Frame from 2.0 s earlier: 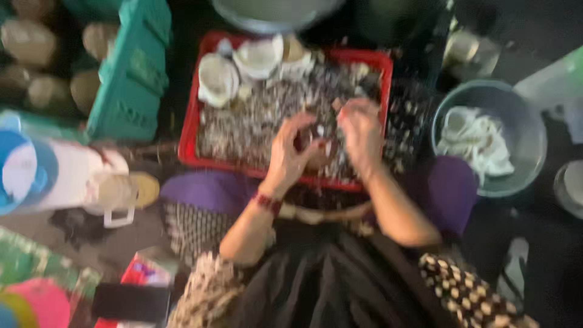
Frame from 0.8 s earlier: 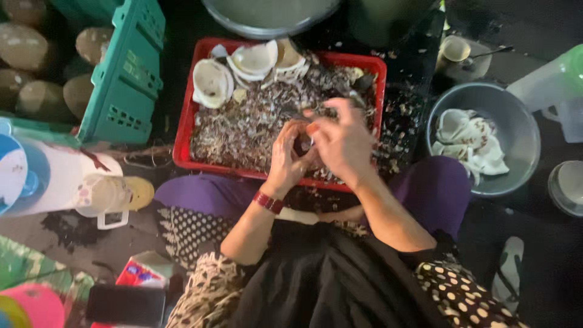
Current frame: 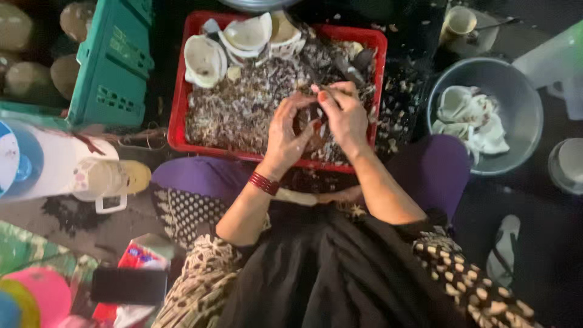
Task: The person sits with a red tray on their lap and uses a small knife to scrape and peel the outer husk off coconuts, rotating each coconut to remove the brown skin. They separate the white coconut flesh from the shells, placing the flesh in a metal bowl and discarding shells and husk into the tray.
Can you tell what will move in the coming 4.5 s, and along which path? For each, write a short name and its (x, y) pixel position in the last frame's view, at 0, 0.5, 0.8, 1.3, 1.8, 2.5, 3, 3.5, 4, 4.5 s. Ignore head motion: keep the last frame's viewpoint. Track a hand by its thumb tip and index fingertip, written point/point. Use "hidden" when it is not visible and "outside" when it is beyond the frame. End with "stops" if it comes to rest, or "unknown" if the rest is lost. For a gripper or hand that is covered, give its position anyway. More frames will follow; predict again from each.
small piece of coconut flesh: (312, 114) (303, 122) (303, 126) (308, 118) (305, 124) (306, 125) (306, 124) (306, 123) (296, 125) (307, 116)
dark hand peeler: (315, 82) (306, 97) (314, 98) (320, 104) (304, 103) (308, 102) (288, 121) (325, 100) (299, 112) (328, 96)
left hand: (315, 125)/(312, 105) (317, 130)/(307, 110) (318, 132)/(305, 116) (305, 120)/(296, 108) (317, 132)/(296, 95) (321, 140)/(302, 97) (316, 134)/(307, 94) (310, 132)/(303, 105) (307, 126)/(307, 105) (308, 129)/(310, 107)
right hand: (325, 97)/(324, 95) (317, 111)/(318, 101) (318, 106)/(319, 100) (330, 110)/(321, 111) (313, 117)/(310, 103) (317, 114)/(310, 100) (312, 117)/(308, 106) (327, 112)/(322, 104) (310, 111)/(312, 102) (318, 100)/(320, 93)

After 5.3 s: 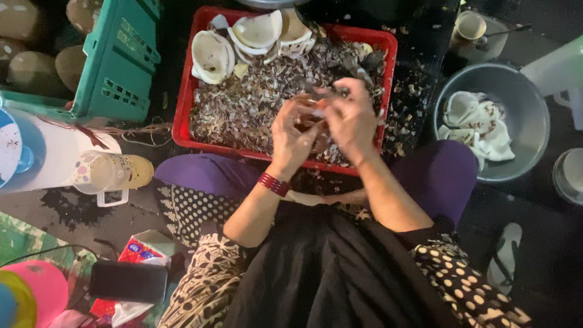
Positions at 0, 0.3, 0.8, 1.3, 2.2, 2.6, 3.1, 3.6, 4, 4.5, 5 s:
small piece of coconut flesh: (310, 114) (323, 113) (273, 91) (259, 91) (289, 67) (291, 73) (296, 76) (293, 76) (291, 79) (286, 79) (288, 75)
dark hand peeler: (322, 93) (339, 93) (357, 132) stops
small dark-bladed knife: (355, 71) (355, 71) (339, 47) (354, 92) (362, 8) (307, 77) (301, 83) (300, 84) (294, 83) (296, 79) (306, 63)
left hand: (322, 123)/(312, 109) (319, 125)/(308, 105) (274, 97)/(263, 86) (256, 88)/(245, 75) (278, 75)/(281, 58) (287, 81)/(291, 64) (289, 82)/(294, 68) (283, 80)/(288, 67) (285, 83)/(289, 72) (283, 84)/(288, 74) (287, 85)/(281, 65)
right hand: (324, 101)/(322, 93) (333, 85)/(338, 83) (336, 44)/(325, 15) (343, 63)/(352, 27) (366, 53)/(378, 7) (316, 100)/(328, 37) (309, 104)/(317, 62) (309, 106)/(315, 66) (303, 103)/(313, 76) (310, 92)/(309, 77) (316, 81)/(312, 48)

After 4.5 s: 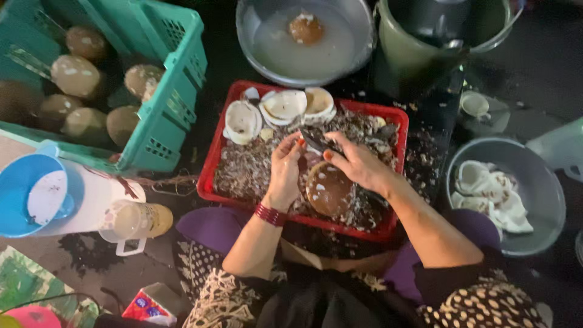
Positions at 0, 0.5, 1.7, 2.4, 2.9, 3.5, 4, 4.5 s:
small piece of coconut flesh: (305, 140) (307, 137) (310, 144) (306, 151) (311, 153) (307, 146) (313, 151) (313, 144)
small dark-bladed knife: (317, 144) (327, 131) (327, 143) (317, 147) (319, 144) (319, 145) (317, 141) (318, 153)
left hand: (302, 145)/(307, 136) (306, 146)/(301, 128) (311, 146)/(315, 131) (311, 147)/(316, 137) (314, 147)/(319, 141) (306, 144)/(308, 135) (312, 148)/(313, 143) (317, 161)/(314, 135)
right hand: (327, 154)/(326, 140) (334, 144)/(331, 116) (337, 156)/(344, 117) (325, 160)/(331, 134) (323, 156)/(331, 143) (324, 158)/(329, 131) (323, 155)/(333, 147) (321, 167)/(323, 128)

